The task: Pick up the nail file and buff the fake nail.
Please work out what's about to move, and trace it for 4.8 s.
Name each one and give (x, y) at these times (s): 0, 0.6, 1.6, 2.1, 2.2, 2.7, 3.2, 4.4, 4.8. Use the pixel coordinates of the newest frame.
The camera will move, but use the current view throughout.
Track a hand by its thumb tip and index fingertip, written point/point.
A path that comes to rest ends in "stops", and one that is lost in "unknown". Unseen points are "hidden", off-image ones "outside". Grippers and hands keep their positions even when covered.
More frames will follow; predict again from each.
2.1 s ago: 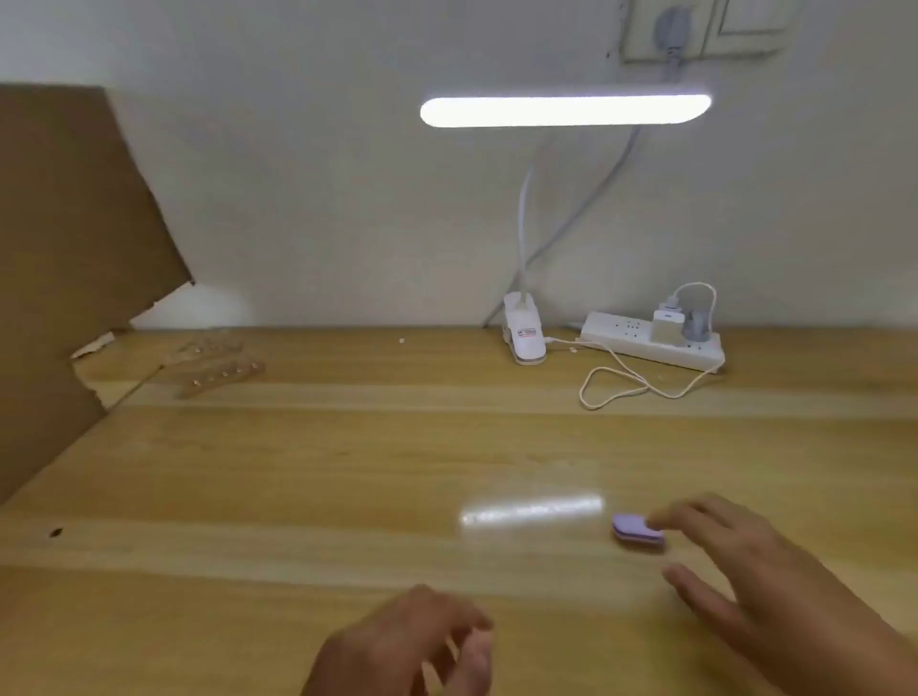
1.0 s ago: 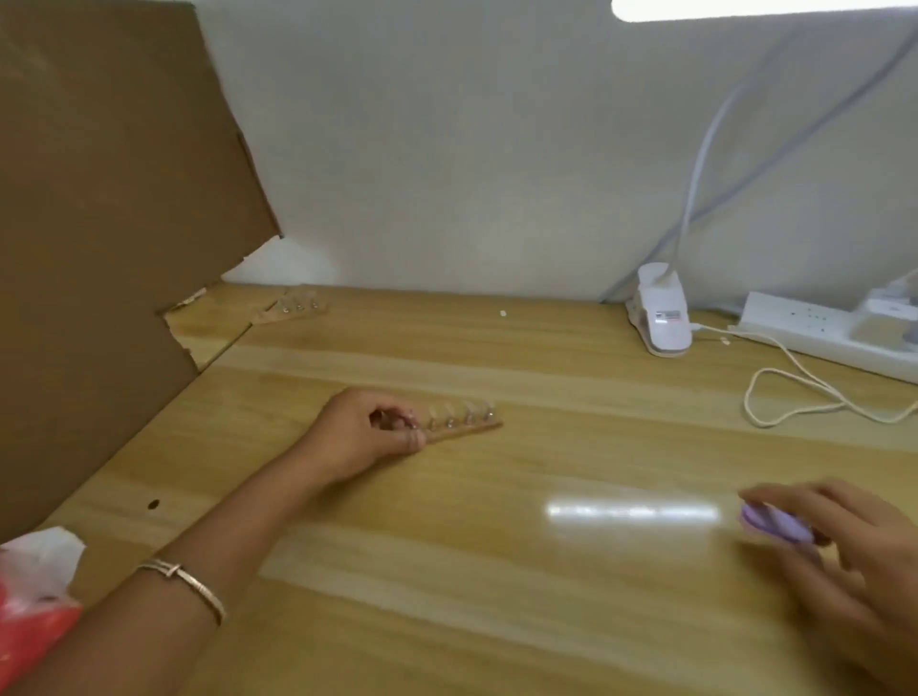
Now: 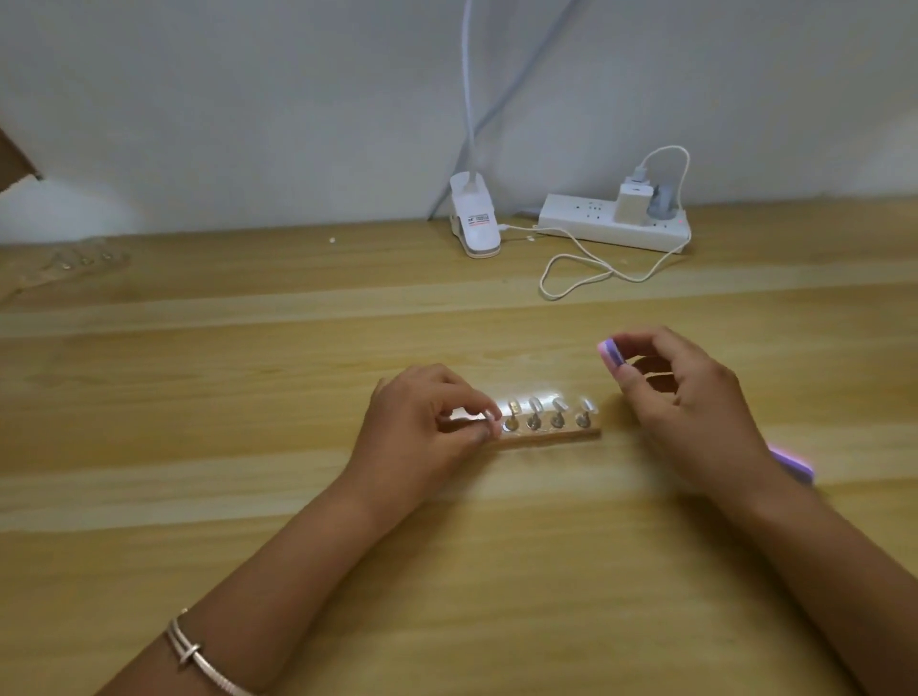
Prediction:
pink and purple nail buffer: (612, 354) (663, 342) (594, 376) (564, 395) (551, 416) (561, 394) (552, 442) (533, 469) (557, 444)
fake nail on silver holder: (489, 419) (490, 410) (519, 427) (531, 434) (530, 437) (528, 431) (529, 440) hidden hidden
left hand: (498, 426)/(504, 419) (494, 416)/(496, 408) (520, 434)/(519, 429) (529, 451)/(536, 440) (532, 452)/(538, 438) (529, 451)/(531, 436) (535, 459)/(547, 437) (533, 458)/(550, 435) (537, 452)/(548, 443)
right hand: (609, 357)/(603, 345) (669, 337)/(630, 345) (595, 379)/(576, 374) (562, 414)/(541, 358) (565, 416)/(541, 373) (571, 406)/(550, 372) (566, 441)/(547, 416) (564, 455)/(538, 441) (578, 433)/(563, 414)

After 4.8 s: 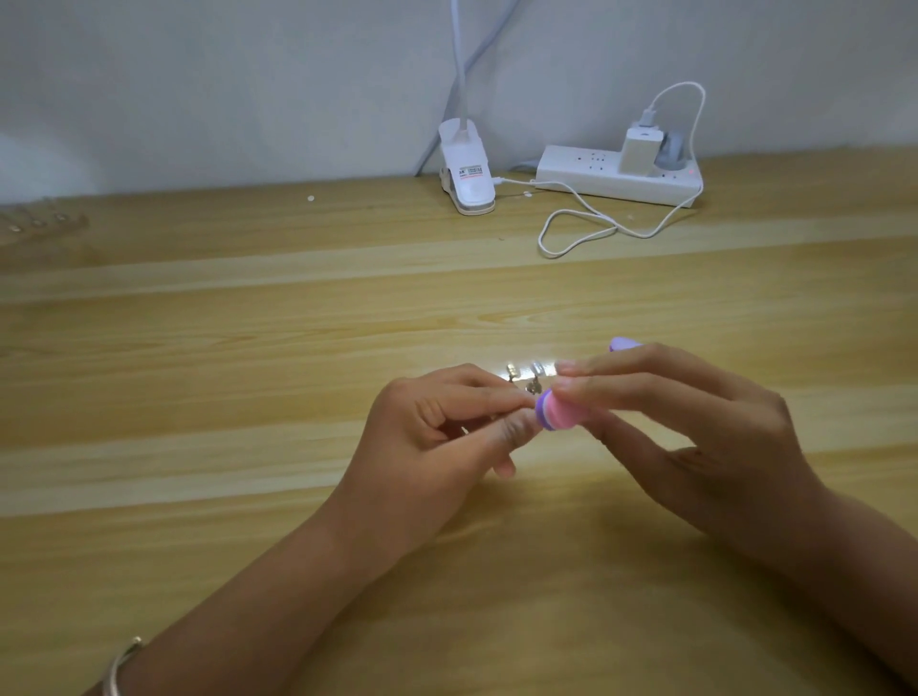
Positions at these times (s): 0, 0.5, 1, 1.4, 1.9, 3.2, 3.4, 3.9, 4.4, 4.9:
pink and purple nail buffer: (561, 410) (557, 429) (556, 415) (528, 428) (529, 429) (537, 419) (568, 388) (571, 387) (540, 427) (537, 425)
right hand: (585, 398)/(568, 375) (580, 411)/(569, 393) (581, 399)/(563, 378) (567, 420)/(534, 395) (569, 416)/(538, 388) (566, 404)/(541, 398) (582, 390)/(569, 372) (586, 385)/(574, 377) (572, 408)/(548, 387) (562, 413)/(548, 390)

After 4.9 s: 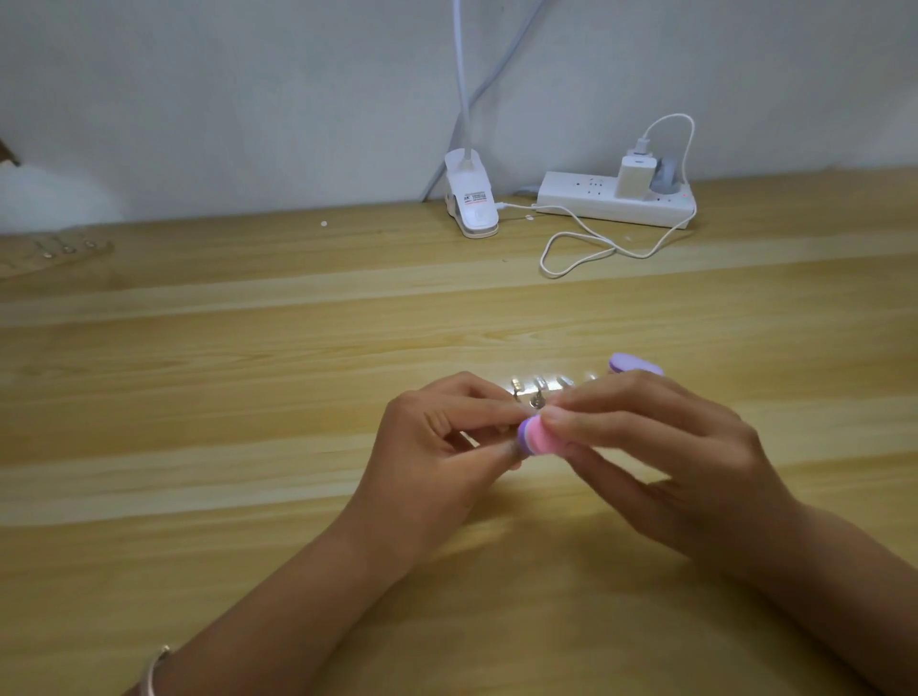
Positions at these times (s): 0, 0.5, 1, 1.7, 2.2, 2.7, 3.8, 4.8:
pink and purple nail buffer: (541, 435) (565, 398) (563, 406) (530, 442) (549, 411) (581, 384) (580, 393) (541, 441)
left hand: (543, 439)/(557, 420) (537, 424)/(545, 407) (538, 428)/(547, 406) (556, 441)/(552, 415) (535, 418)/(543, 403) (533, 416)/(539, 401) (543, 424)/(554, 425) (526, 434)/(546, 458)
right hand: (564, 423)/(550, 402) (586, 404)/(582, 377) (579, 420)/(573, 385) (551, 438)/(540, 416) (562, 416)/(553, 398) (592, 387)/(579, 377) (594, 394)/(582, 377) (566, 426)/(538, 409)

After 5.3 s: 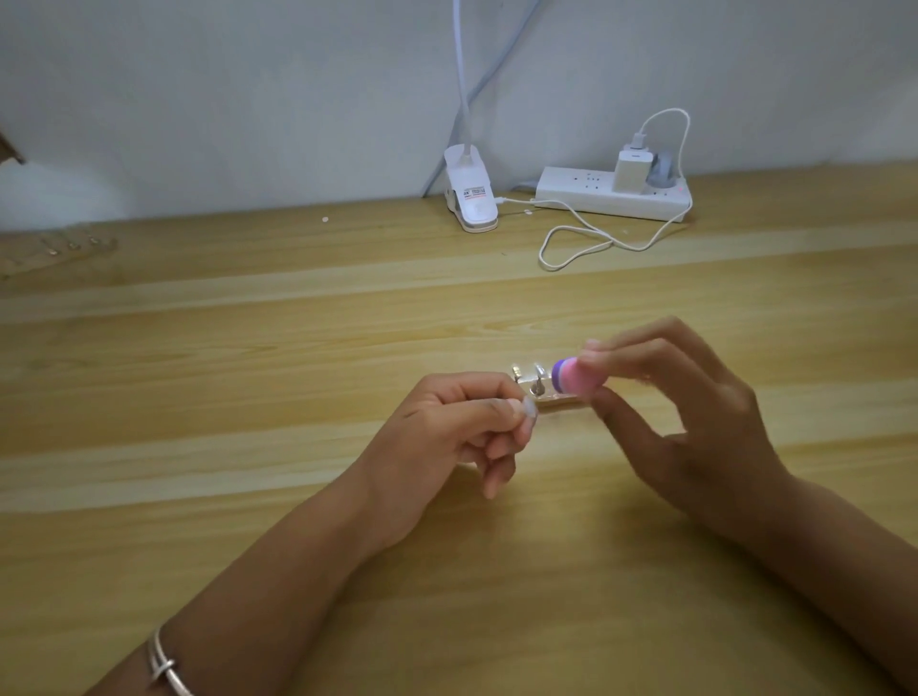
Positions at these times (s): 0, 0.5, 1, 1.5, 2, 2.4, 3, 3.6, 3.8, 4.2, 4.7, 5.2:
pink and purple nail buffer: (577, 376) (538, 421) (551, 415) (578, 381) (535, 438) (568, 387) (560, 390) (559, 396) (558, 401) (542, 429) (530, 429) (544, 417)
left hand: (521, 416)/(529, 443) (529, 419)/(533, 448) (528, 412)/(532, 445) (520, 408)/(526, 442) (527, 403)/(536, 442) (528, 409)/(543, 426) (538, 414)/(552, 407) (532, 410)/(546, 398) (531, 408)/(543, 401) (532, 413)/(548, 410) (524, 404)/(554, 424) (518, 395)/(552, 413)
right hand: (589, 376)/(575, 358) (564, 409)/(542, 398) (571, 400)/(554, 382) (594, 383)/(576, 364) (562, 415)/(537, 405) (589, 383)/(570, 362) (584, 387)/(562, 368) (576, 393)/(556, 376) (578, 394)/(555, 388) (566, 405)/(542, 398) (574, 399)/(541, 379) (578, 399)/(556, 374)

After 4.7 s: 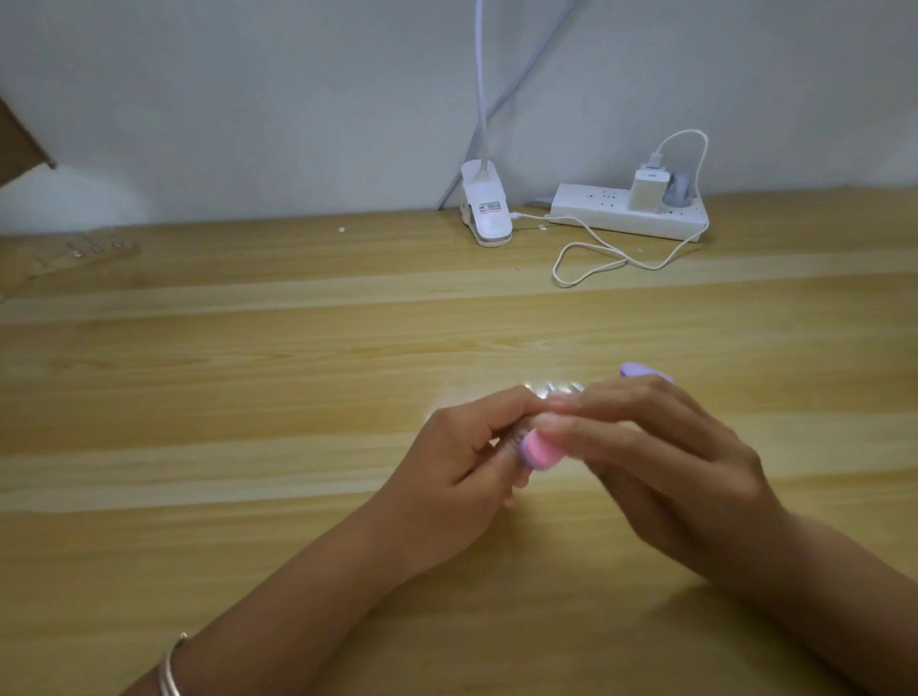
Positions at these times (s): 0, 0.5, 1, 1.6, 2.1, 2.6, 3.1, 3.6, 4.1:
pink and purple nail buffer: (542, 449) (557, 438) (568, 423) (540, 453) (547, 443) (551, 444) (554, 421) (538, 439) (538, 435)
left hand: (537, 423)/(567, 446) (531, 414)/(565, 434) (542, 413)/(559, 446) (539, 414)/(548, 462) (540, 409)/(549, 456) (545, 420)/(536, 468) (540, 420)/(556, 438) (529, 420)/(557, 412) (534, 423)/(558, 425)
right hand: (587, 421)/(555, 399) (592, 421)/(571, 395) (592, 413)/(574, 394) (571, 430)/(548, 425) (578, 422)/(557, 422) (583, 423)/(559, 412) (585, 407)/(563, 387) (571, 419)/(546, 410) (576, 417)/(552, 406)

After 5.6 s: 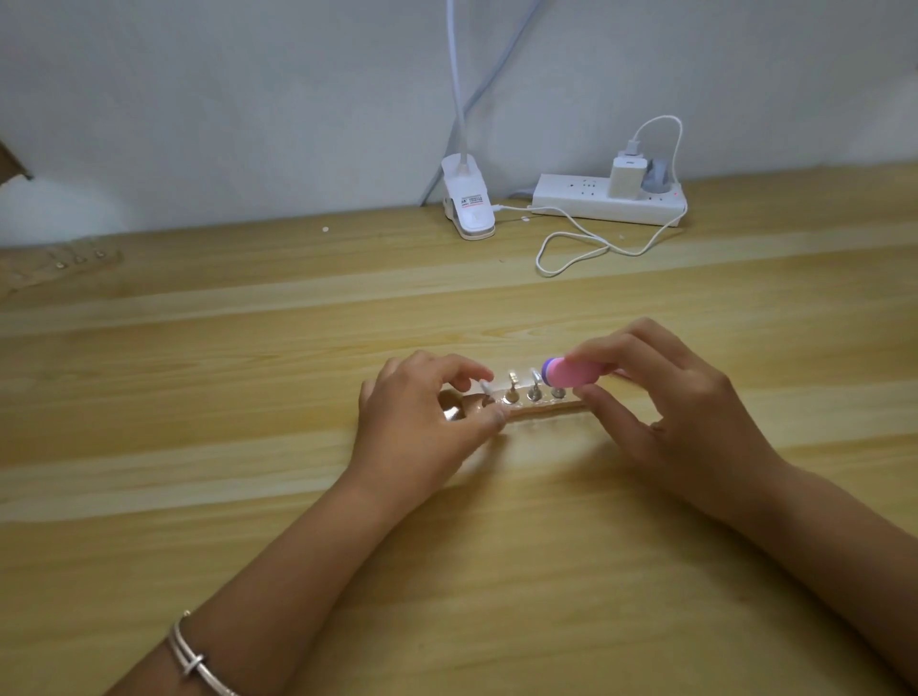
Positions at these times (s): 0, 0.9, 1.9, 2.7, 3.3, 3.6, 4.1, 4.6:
pink and purple nail buffer: (571, 372) (580, 363) (545, 406) (609, 345) (579, 379) (575, 387) (700, 280) (617, 299)
fake nail on silver holder: (486, 393) (465, 415) hidden hidden hidden hidden hidden hidden
fake nail on gold holder: (512, 387) (511, 399) hidden (536, 410) (539, 413) (537, 406) (498, 376) (508, 388)
left hand: (508, 399)/(502, 376) (507, 405)/(515, 403) (541, 418)/(556, 398) (540, 424)/(544, 409) (541, 423)/(546, 409) (538, 425)/(538, 409) (507, 386)/(513, 379) (512, 399)/(519, 390)
right hand: (585, 384)/(569, 363) (595, 377)/(579, 345) (569, 397)/(545, 374) (613, 362)/(607, 339) (594, 379)/(580, 356) (592, 385)/(575, 360) (712, 278)/(696, 280) (583, 316)/(587, 313)

